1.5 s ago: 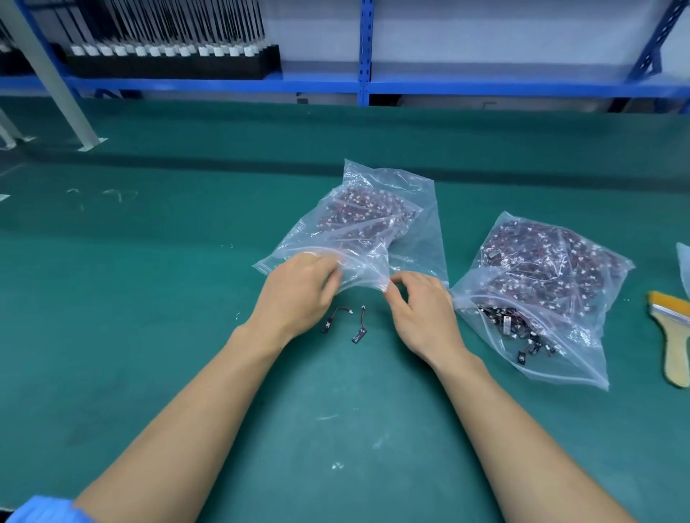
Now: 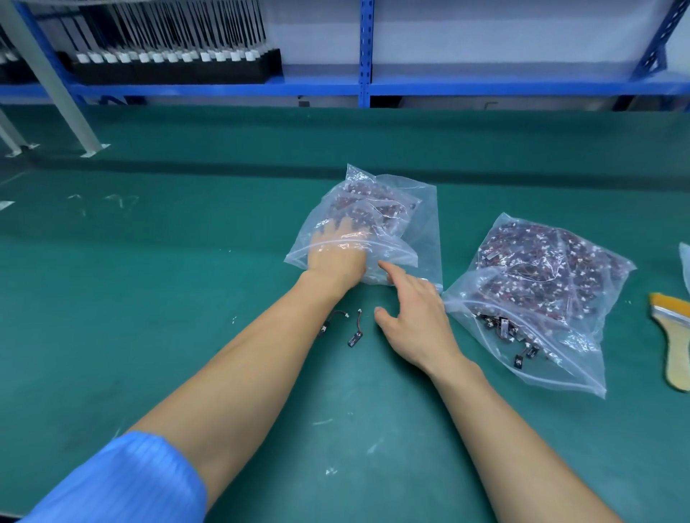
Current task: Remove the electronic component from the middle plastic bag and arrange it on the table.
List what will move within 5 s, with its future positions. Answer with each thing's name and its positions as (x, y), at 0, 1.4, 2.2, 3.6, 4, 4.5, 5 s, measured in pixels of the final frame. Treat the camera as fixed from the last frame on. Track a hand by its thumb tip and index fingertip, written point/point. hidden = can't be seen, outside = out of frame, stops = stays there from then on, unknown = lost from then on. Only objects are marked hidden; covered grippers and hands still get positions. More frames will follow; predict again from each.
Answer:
tangled bunch of wired components: hidden (377, 253) (357, 265) (364, 266) (361, 268) stops
small black component with red wire: hidden hidden hidden hidden (310, 328) (296, 328) (296, 328)
small black component with red wire: hidden hidden hidden hidden hidden (376, 281) (401, 330)
left hand: (350, 249)/(357, 249) (357, 257)/(363, 257) (344, 268)/(344, 263) (313, 283)/(313, 274) (303, 298)/(307, 290) (303, 295)/(314, 289) (312, 292)/(322, 289)
right hand: (380, 308)/(384, 259) (416, 308)/(411, 256) (389, 299)/(403, 249) (382, 277)/(378, 257) (377, 270)/(370, 268) (395, 272)/(395, 266) (394, 304)/(396, 299)

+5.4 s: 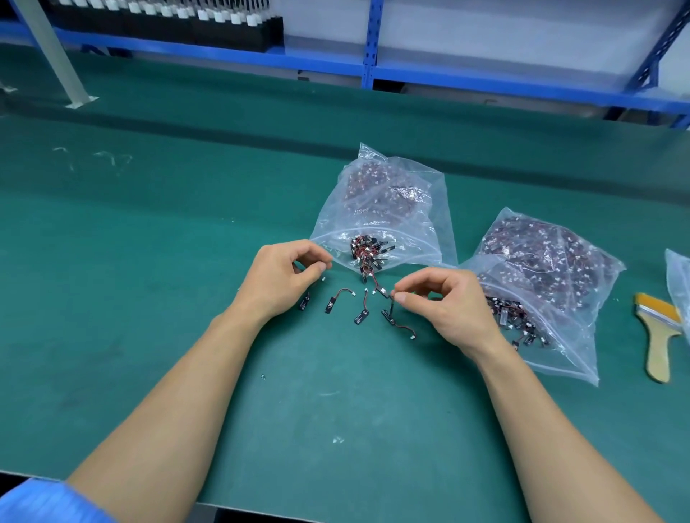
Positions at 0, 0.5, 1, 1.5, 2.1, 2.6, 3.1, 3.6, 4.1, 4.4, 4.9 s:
small black component with red wire: hidden hidden hidden hidden hidden (328, 292) (289, 349) stops
small black component with red wire: hidden hidden hidden hidden hidden hidden (333, 315) (332, 312) (328, 340) stops
small black component with red wire: hidden hidden hidden hidden hidden hidden (357, 343) (360, 359) stops
small black component with red wire: (391, 303) (399, 318) (410, 315) stops
left hand: (320, 267)/(331, 265) (320, 267)/(331, 266) (322, 266)/(331, 264) (374, 269)/(365, 259) (360, 261)/(364, 259) (327, 287)/(332, 284) (292, 338)/(293, 340) (347, 312)/(345, 292) (344, 297)/(340, 281) (342, 254)/(346, 252) (329, 252)/(335, 251)
right hand: (393, 297)/(397, 292) (397, 324)/(397, 308) (398, 288)/(398, 294) (388, 285)/(389, 287) (410, 275)/(410, 282) (395, 278)/(402, 285) (369, 342)/(374, 352) (370, 310)/(387, 323) (387, 282)/(387, 288) (379, 271)/(360, 251) (380, 263)/(374, 258)

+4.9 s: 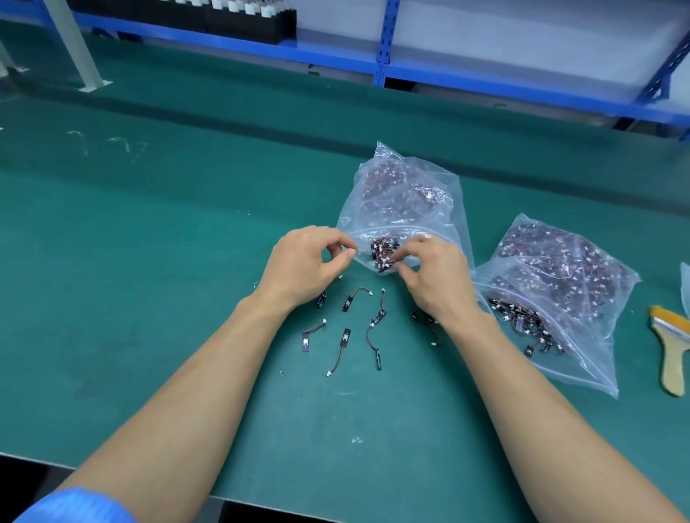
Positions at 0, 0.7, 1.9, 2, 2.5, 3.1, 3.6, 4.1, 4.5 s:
left hand: (349, 250)/(355, 250) (365, 266)/(373, 256) (359, 263)/(371, 257) (360, 263)/(371, 257) (354, 258)/(370, 253) (339, 251)/(362, 248) (332, 248)/(360, 245) (329, 250)/(349, 248) (333, 252)/(347, 249)
right hand: (398, 263)/(392, 258) (404, 245)/(401, 240) (417, 345)/(418, 346) (423, 343)/(423, 344) (399, 272)/(398, 270) (377, 277)/(385, 277) (405, 234)/(401, 246) (420, 284)/(418, 289) (408, 385)/(405, 354)

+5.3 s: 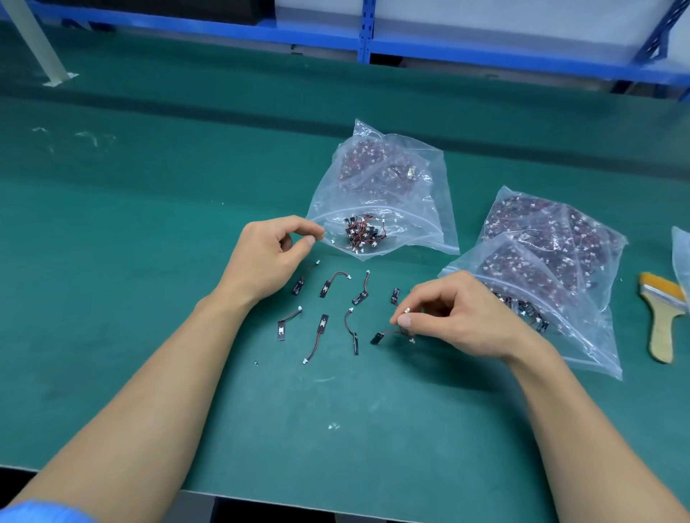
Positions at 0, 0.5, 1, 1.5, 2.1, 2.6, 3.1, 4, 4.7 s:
small black component with red wire: (377, 338) (383, 340) (392, 346) (390, 317) (391, 324) (389, 337) (388, 349) stops
small black component with red wire: (372, 357) (372, 357) (401, 354) (400, 354) (406, 346) (408, 348) (416, 353) stops
left hand: (310, 236)/(323, 234) (310, 236)/(323, 235) (398, 346)/(396, 335) (386, 320)/(385, 320) (385, 321)/(375, 327) (387, 335)/(367, 342) (381, 294)/(360, 310) (299, 236)/(299, 247) (300, 238)/(300, 247)
right hand: (398, 320)/(398, 328) (412, 347)/(385, 336) (411, 352)/(403, 348) (397, 354)/(401, 347) (412, 349)/(435, 353) (403, 347)/(426, 350) (427, 279)/(442, 314) (440, 265)/(439, 286) (440, 267)/(438, 288)

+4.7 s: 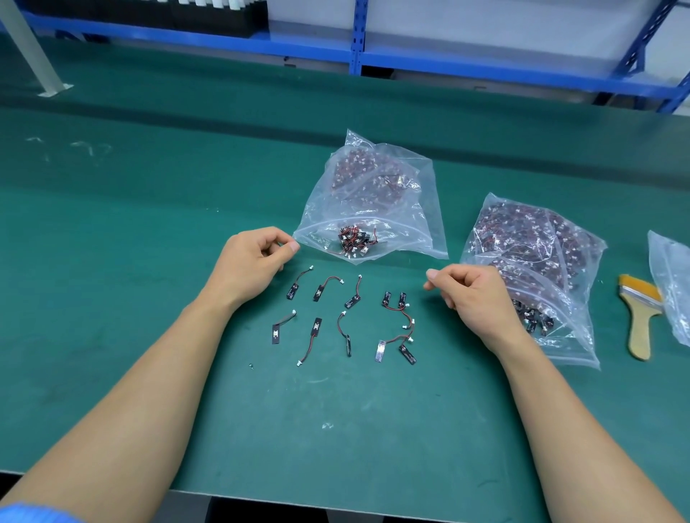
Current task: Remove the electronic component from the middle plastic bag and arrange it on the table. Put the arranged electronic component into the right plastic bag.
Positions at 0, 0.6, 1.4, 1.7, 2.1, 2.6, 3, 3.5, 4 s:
left hand: (294, 243)/(294, 253) (294, 243)/(295, 252) (294, 245)/(295, 253) (293, 246)/(295, 252) (291, 247)/(296, 252) (291, 247)/(297, 252) (292, 248)/(296, 254) (342, 299)/(328, 267) (400, 350)/(395, 272)

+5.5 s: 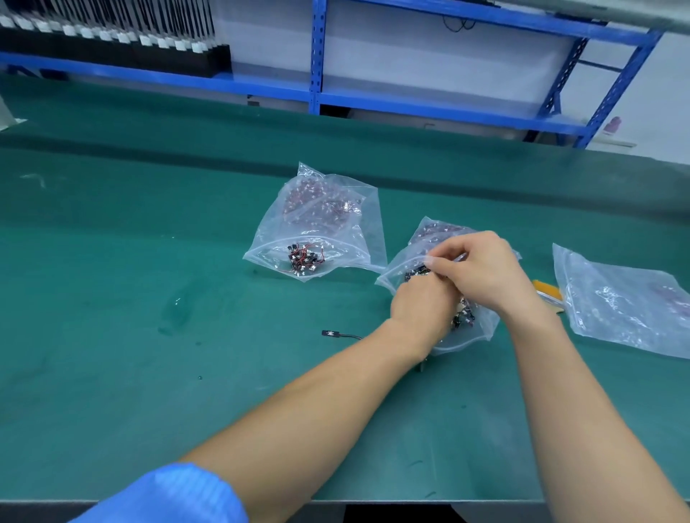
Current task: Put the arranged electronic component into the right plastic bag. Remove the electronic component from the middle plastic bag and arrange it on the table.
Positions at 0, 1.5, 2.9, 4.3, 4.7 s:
tangled bunch of wired components: (305, 258) (305, 258) (305, 258) (316, 266) (311, 267)
left hand: (448, 298)/(451, 278) (358, 330)/(355, 332) (406, 318)/(447, 301) (306, 272)/(317, 260) (296, 255)/(300, 246)
right hand: (426, 260)/(426, 267) (418, 273)/(420, 280) (418, 284)/(427, 286) (335, 286)/(327, 249) (332, 286)/(329, 251)

